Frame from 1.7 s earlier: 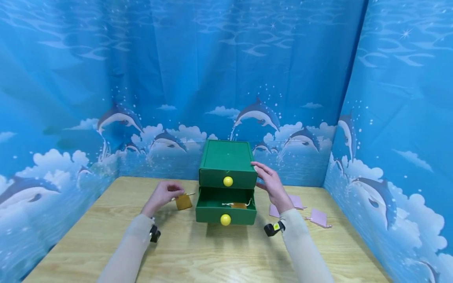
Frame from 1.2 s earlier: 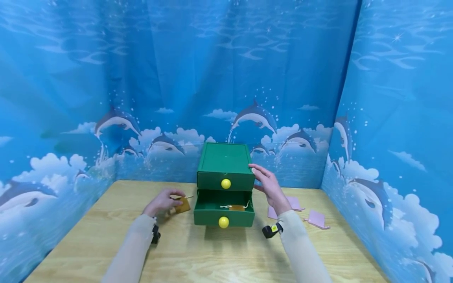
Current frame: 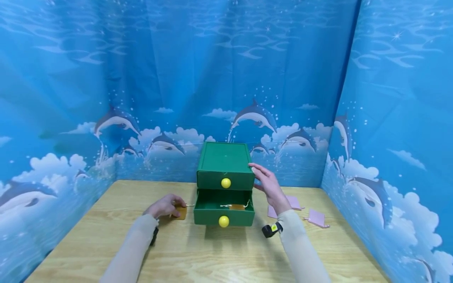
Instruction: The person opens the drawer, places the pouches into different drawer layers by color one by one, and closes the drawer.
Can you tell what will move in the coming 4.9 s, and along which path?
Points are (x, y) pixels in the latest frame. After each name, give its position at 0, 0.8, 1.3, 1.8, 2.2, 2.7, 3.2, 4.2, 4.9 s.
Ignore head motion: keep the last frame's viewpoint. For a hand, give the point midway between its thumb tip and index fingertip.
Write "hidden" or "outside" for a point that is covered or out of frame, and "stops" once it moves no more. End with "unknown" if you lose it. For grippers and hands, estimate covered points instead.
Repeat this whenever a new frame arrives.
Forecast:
mustard-yellow drawstring pouch: (180, 213) (180, 215) (178, 200) (178, 187) (179, 183) (184, 178) (194, 179) (218, 201) (224, 203)
left hand: (182, 212) (180, 212) (179, 196) (177, 183) (178, 179) (184, 174) (192, 175) (218, 201) (223, 205)

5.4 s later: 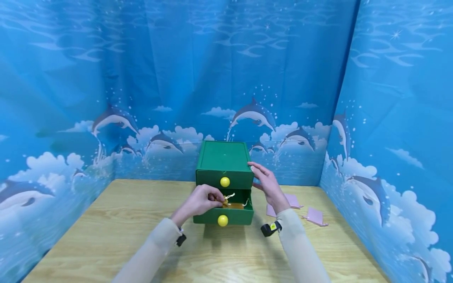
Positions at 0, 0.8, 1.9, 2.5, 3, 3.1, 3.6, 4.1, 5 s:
green drawer with yellow knob: (223, 212) (223, 212) (223, 212) (223, 212) (224, 211) (224, 210) (224, 208) (224, 204) (224, 196)
left hand: (222, 205) (222, 202) (220, 201) (220, 212) (224, 217) (224, 218) (225, 218) (225, 211) (225, 200)

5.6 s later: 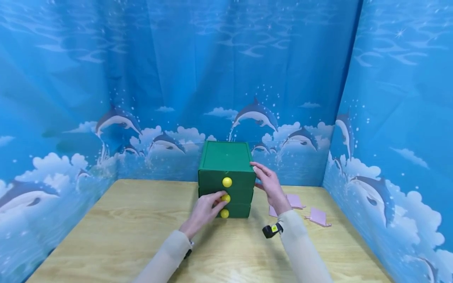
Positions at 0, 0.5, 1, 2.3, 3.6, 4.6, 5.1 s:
green drawer with yellow knob: (225, 211) (225, 211) (225, 211) (225, 211) (223, 218) (223, 226) (223, 227)
left hand: (228, 199) (223, 199) (213, 185) (204, 162) stops
right hand: (252, 165) (256, 168) (257, 179) (227, 215) (222, 224) (221, 236) (222, 237)

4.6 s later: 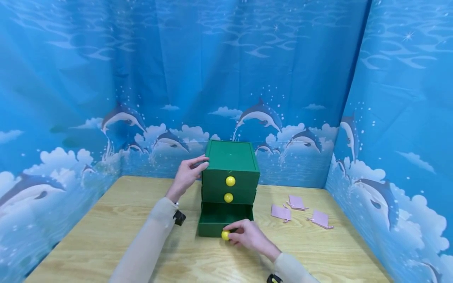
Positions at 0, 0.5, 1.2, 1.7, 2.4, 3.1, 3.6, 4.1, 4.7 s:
right hand: (224, 235) (225, 236) (231, 230) (244, 211) (253, 210) (268, 211) (282, 209) (285, 214) (284, 217)

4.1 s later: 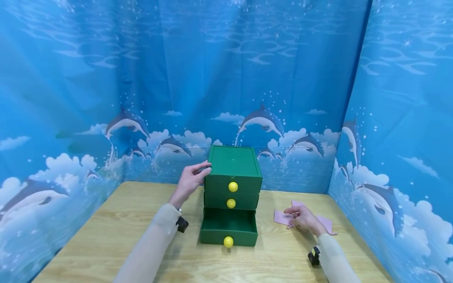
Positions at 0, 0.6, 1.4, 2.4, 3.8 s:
pink drawstring pouch: (282, 218) (283, 223) (280, 223) (273, 212) (246, 220)
right hand: (288, 219) (287, 222) (281, 219) (276, 208) (252, 216)

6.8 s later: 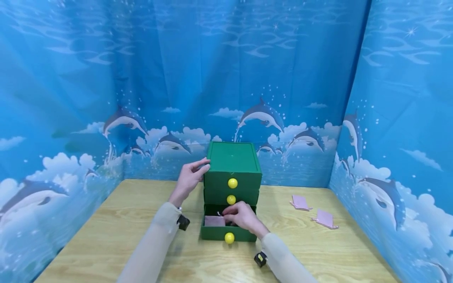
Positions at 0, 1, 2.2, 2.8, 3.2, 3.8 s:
right hand: (222, 216) (240, 210) (270, 208) (285, 212) (296, 215) (316, 217)

